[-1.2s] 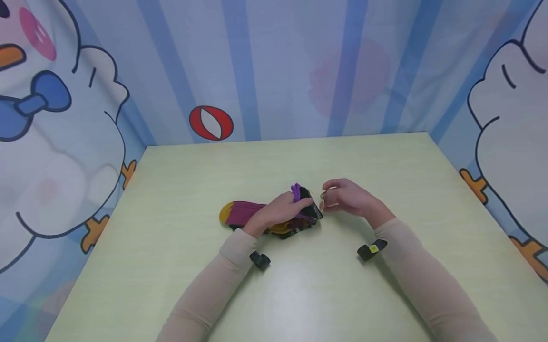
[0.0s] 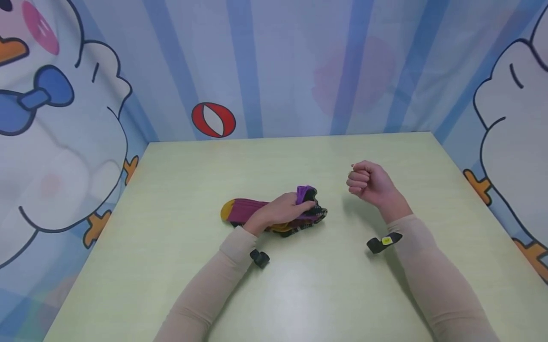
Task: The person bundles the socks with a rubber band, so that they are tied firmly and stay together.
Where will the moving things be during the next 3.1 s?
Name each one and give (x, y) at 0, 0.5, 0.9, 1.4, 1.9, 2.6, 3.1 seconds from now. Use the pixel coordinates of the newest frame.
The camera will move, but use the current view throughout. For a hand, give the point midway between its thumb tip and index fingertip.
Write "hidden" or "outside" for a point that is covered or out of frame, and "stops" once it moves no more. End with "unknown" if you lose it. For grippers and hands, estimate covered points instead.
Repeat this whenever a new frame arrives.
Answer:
yellow rubber band: (353, 169) (340, 184) (339, 184) (329, 183) (314, 200) (320, 197) (322, 203)
right hand: (351, 169) (327, 174) (321, 178) (313, 181) (304, 197) (309, 195) (315, 197)

